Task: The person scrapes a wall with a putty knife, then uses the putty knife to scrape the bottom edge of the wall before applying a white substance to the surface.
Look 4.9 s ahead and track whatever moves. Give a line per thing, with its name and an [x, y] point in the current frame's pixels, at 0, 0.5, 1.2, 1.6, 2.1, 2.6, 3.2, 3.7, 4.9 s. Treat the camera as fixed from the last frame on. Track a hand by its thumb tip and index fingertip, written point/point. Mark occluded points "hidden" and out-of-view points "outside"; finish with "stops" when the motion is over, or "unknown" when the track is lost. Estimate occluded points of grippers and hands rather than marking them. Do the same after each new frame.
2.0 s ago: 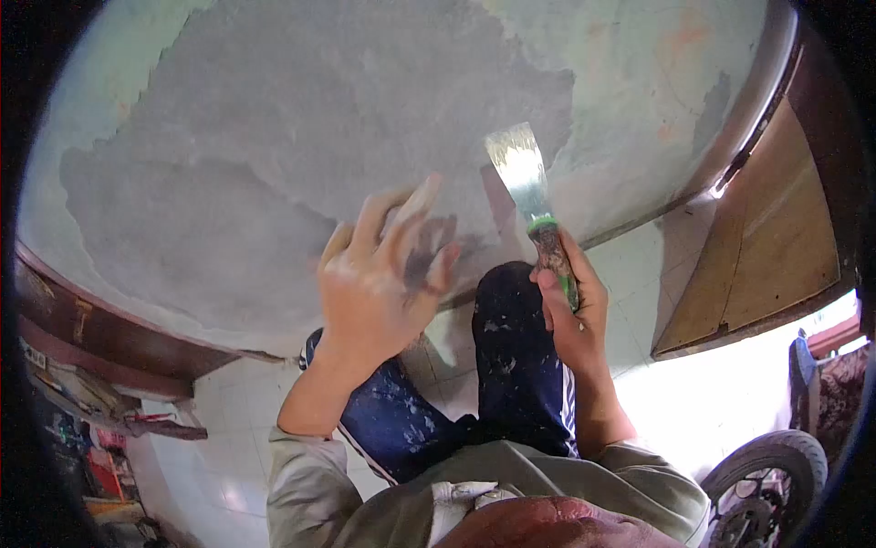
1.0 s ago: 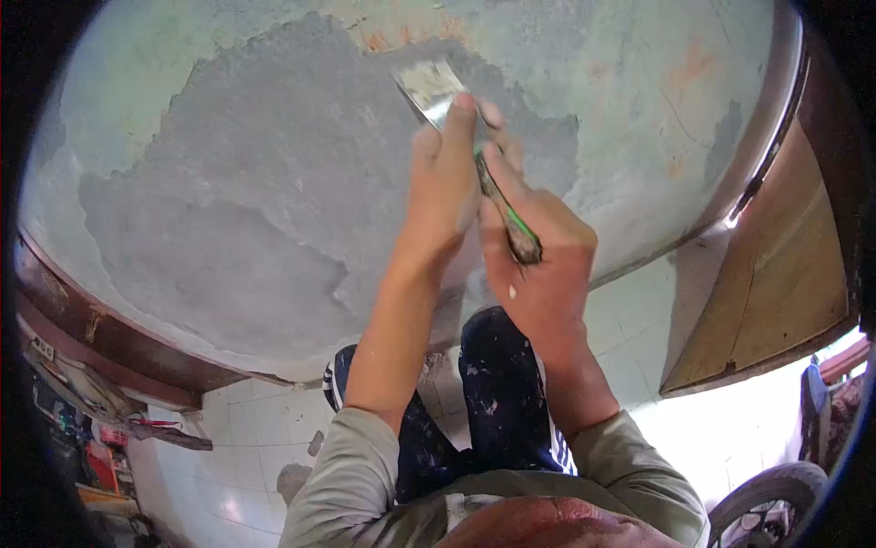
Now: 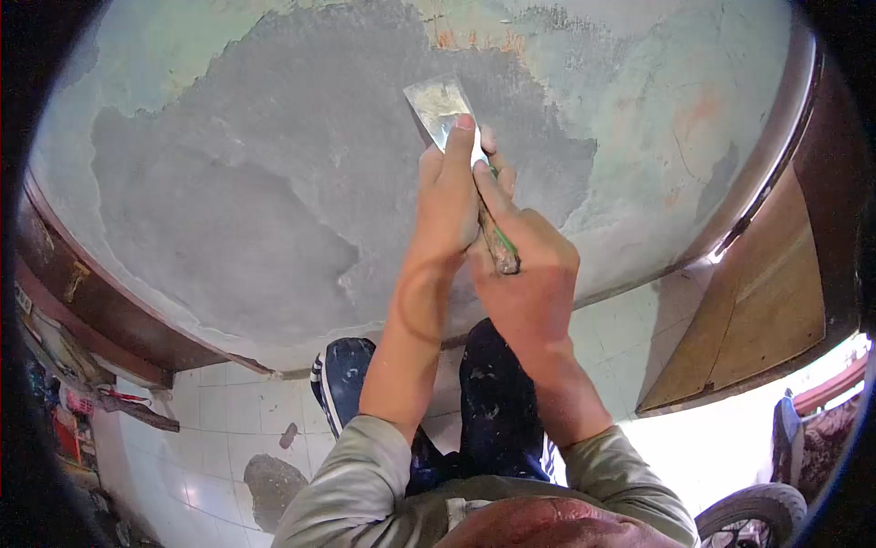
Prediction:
putty knife with green-accented handle: [474, 175] [421, 144] [367, 78] [424, 289] [469, 388] [452, 450] [429, 440] [427, 427] [423, 337]
small flat brown tool: hidden hidden hidden [350, 265] [315, 430] [445, 463] hidden hidden hidden
left hand: [466, 106]/[491, 140] [408, 61]/[441, 97] [361, 9]/[391, 33] [374, 255]/[366, 284] [393, 405]/[376, 405] [423, 412]/[442, 420] [417, 424]/[428, 409] [396, 392]/[413, 395] [417, 315]/[404, 328]
right hand: [480, 235]/[482, 168] [442, 207]/[424, 126] [379, 141]/[367, 65] [439, 326]/[447, 268] [482, 419]/[491, 391] [572, 510]/[593, 476] [542, 477]/[538, 432] [502, 443]/[493, 395] [420, 359]/[410, 334]

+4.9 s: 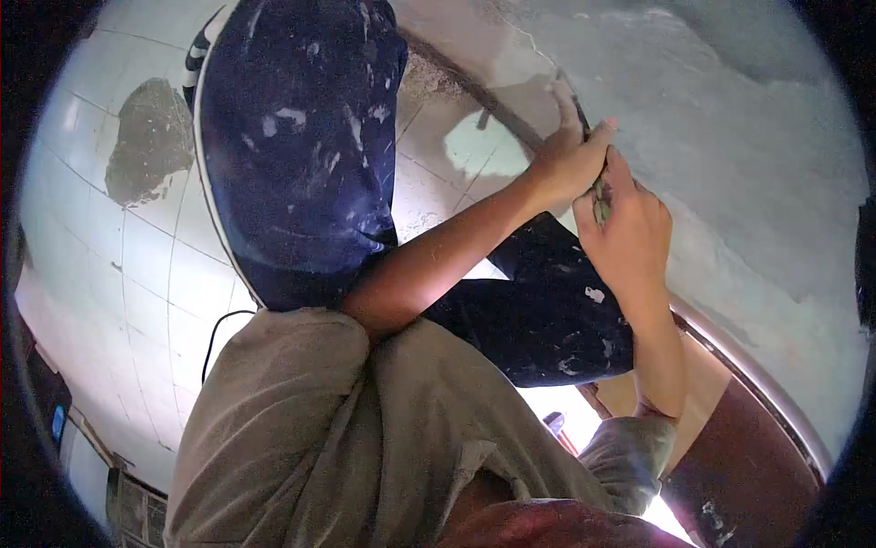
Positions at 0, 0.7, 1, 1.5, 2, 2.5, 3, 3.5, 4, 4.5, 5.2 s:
putty knife with green-accented handle: [593, 153] [598, 164] [579, 153] [571, 131] [564, 136] [547, 124] [574, 140] [580, 145] [584, 141] [576, 126] [566, 122]
small flat brown tool: hidden hidden hidden hidden hidden hidden hidden [546, 177] [539, 172] [532, 167] [525, 163]
left hand: [608, 125]/[547, 90] [607, 124]/[585, 106] [588, 141]/[568, 126] [576, 119]/[546, 103] [572, 123]/[561, 118] [557, 118]/[543, 112] [588, 132]/[575, 130] [588, 136]/[575, 142] [589, 120]/[593, 137] [581, 91]/[570, 101] [573, 89]/[565, 97]
right hand: [586, 190]/[605, 149] [599, 198]/[611, 161] [580, 176]/[589, 138] [576, 173]/[583, 132] [560, 170]/[576, 120] [555, 161]/[563, 118] [584, 180]/[601, 130] [591, 183]/[603, 145] [576, 196]/[598, 165] [584, 164]/[600, 116] [560, 150]/[573, 94]

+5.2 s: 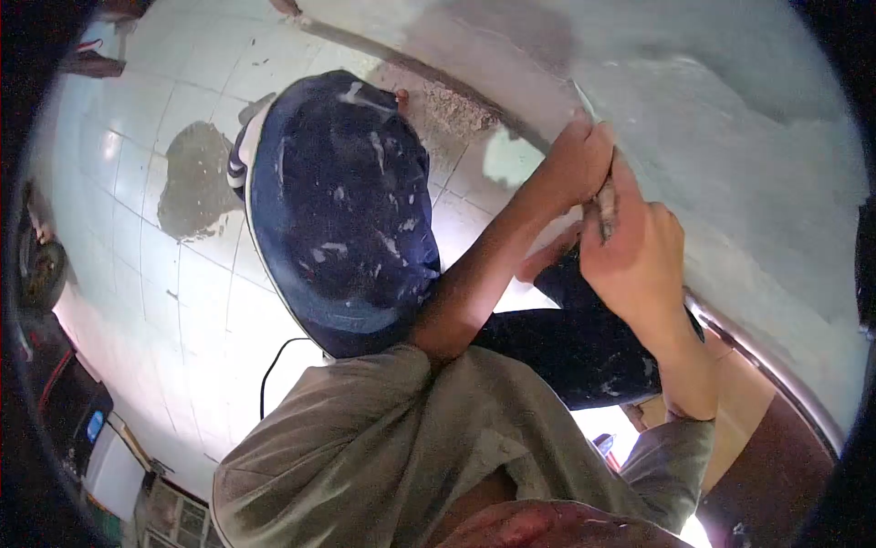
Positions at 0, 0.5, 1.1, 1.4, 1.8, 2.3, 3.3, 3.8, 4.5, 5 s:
putty knife with green-accented handle: [602, 164] [592, 167] [633, 195] [640, 205] [620, 205] [649, 238] [638, 179] [607, 168] [613, 173] [612, 180]
small flat brown tool: [568, 204] [563, 201] [597, 238] [606, 246] [587, 233] [550, 190] hidden hidden hidden hidden
left hand: [607, 128]/[600, 135] [597, 137]/[587, 139] [638, 165]/[636, 191] [641, 177]/[638, 191] [620, 178]/[617, 189] [575, 109]/[583, 127] [652, 147]/[616, 119] [617, 169]/[607, 144] [622, 151]/[575, 106] [625, 147]/[589, 125]
right hand: [598, 197]/[607, 140] [590, 196]/[598, 145] [627, 231]/[641, 174] [636, 247]/[653, 194] [633, 230]/[642, 196] [643, 274]/[664, 230] [638, 219]/[651, 183] [601, 202]/[615, 165] [611, 217]/[622, 174] [614, 219]/[628, 184]

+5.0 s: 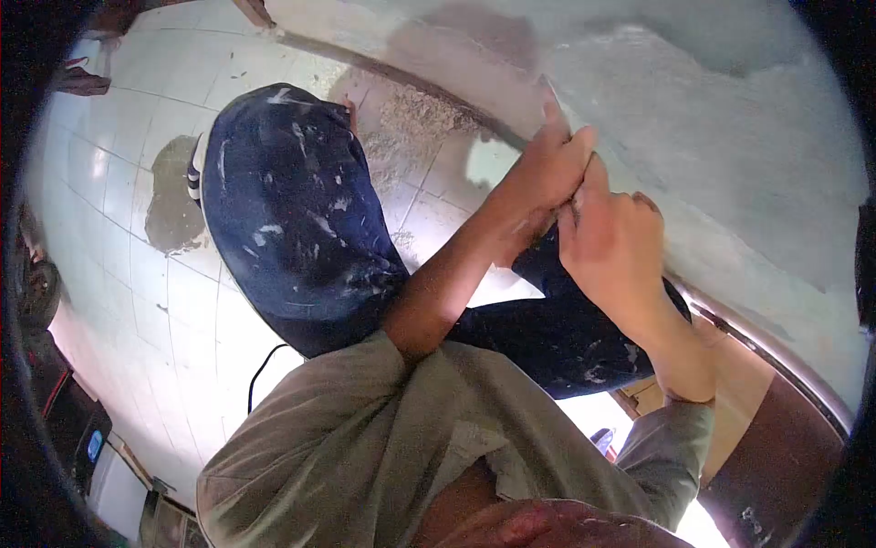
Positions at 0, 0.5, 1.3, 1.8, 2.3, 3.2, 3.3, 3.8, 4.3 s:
putty knife with green-accented handle: [572, 162] [568, 170] [553, 155] [566, 152] [562, 146] [553, 138] [555, 140] [549, 135] [545, 135]
left hand: [584, 128]/[549, 111] [579, 134]/[550, 108] [558, 118]/[555, 111] [575, 119]/[581, 126] [573, 122]/[562, 128] [569, 126]/[560, 134] [571, 129]/[559, 139] [559, 109]/[552, 123] [564, 128]/[552, 125]
right hand: [574, 199]/[586, 162] [568, 206]/[578, 166] [556, 190]/[565, 148] [561, 187]/[571, 140] [568, 196]/[580, 154] [547, 200]/[572, 141] [557, 199]/[576, 146] [557, 188]/[566, 156] [553, 185]/[570, 138]

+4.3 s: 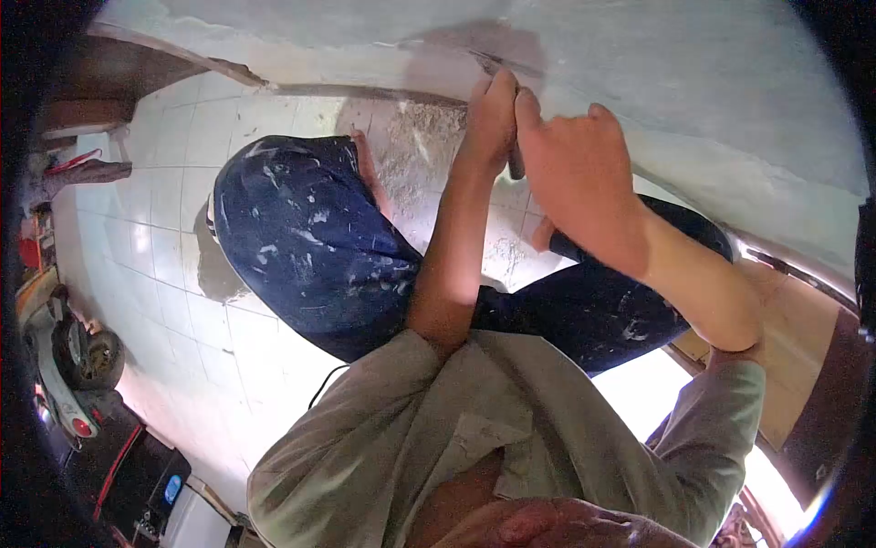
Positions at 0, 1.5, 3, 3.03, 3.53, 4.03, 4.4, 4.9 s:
putty knife with green-accented handle: [513, 107] [607, 173] [634, 122] [630, 119] [585, 124] [579, 116] [580, 135] [582, 138]
small flat brown tool: [516, 160] [493, 143] [543, 181] [553, 184] [568, 193] stops
left hand: [533, 94]/[524, 96] [491, 56]/[491, 73] [567, 108]/[581, 125] [575, 108]/[590, 125] [588, 100]/[604, 124] [588, 107]/[591, 128] [589, 114]/[591, 122] [586, 126]/[595, 144]
right hand: [531, 150]/[531, 101] [620, 204]/[626, 180] [639, 163]/[650, 143] [641, 160]/[652, 140] [597, 158]/[599, 115] [600, 152]/[593, 127] [582, 153]/[583, 130] [586, 175]/[589, 155]

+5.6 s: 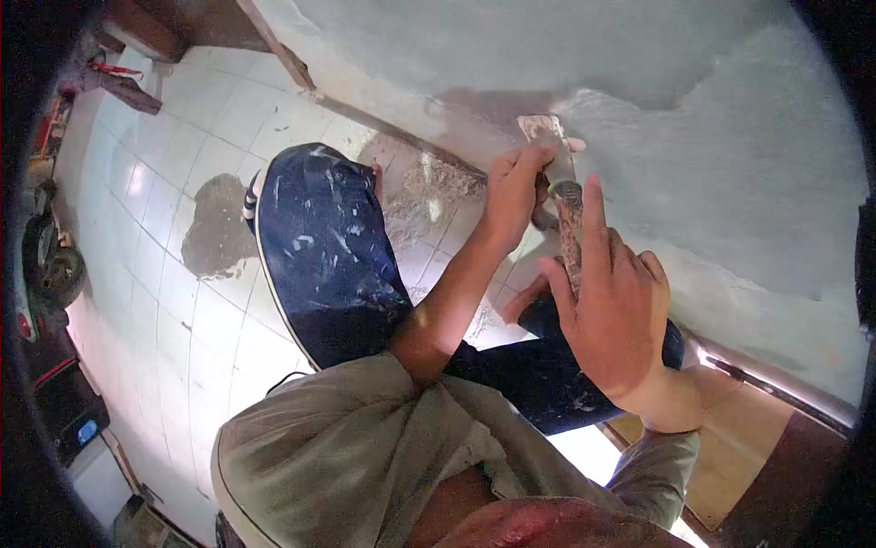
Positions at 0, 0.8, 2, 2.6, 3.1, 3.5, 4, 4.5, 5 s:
putty knife with green-accented handle: [564, 192] [517, 173] [510, 190] [497, 192] [534, 205] [540, 209] [536, 206] stops
small flat brown tool: [543, 216] hidden [461, 233] [446, 229] [480, 243] [482, 241] hidden hidden hidden
left hand: [546, 146]/[572, 153] [501, 134]/[511, 150] [510, 159]/[483, 146] [500, 163]/[469, 143] [537, 185]/[523, 178] [541, 183]/[519, 176] [540, 175]/[532, 173] [538, 178]/[531, 183] [531, 173]/[527, 178]
right hand: [555, 262]/[595, 175] [519, 215]/[520, 162] [490, 210]/[501, 175] [477, 219]/[487, 174] [515, 229]/[530, 200] [524, 232]/[538, 198] [521, 223]/[532, 185] [514, 219]/[526, 180] [524, 229]/[534, 194]

